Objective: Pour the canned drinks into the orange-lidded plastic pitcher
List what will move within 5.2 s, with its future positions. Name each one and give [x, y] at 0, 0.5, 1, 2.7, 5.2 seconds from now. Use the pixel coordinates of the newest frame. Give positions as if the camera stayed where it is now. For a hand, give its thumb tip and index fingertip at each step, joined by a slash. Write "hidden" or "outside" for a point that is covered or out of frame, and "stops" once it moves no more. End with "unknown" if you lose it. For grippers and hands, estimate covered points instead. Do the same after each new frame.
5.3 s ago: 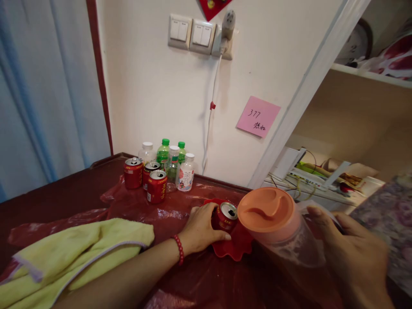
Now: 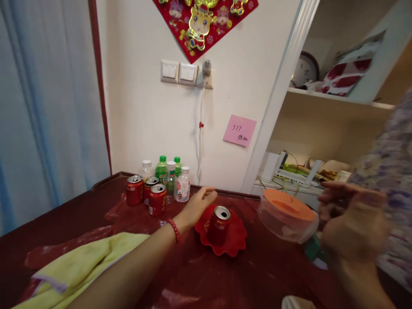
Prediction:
orange-lidded plastic pitcher: [286, 225] [275, 222] [270, 221] [281, 220] [269, 226]
left hand: [217, 192]/[215, 191] [222, 230]/[214, 201] [224, 224]/[217, 203] [221, 231]/[216, 209] [223, 234]/[217, 211]

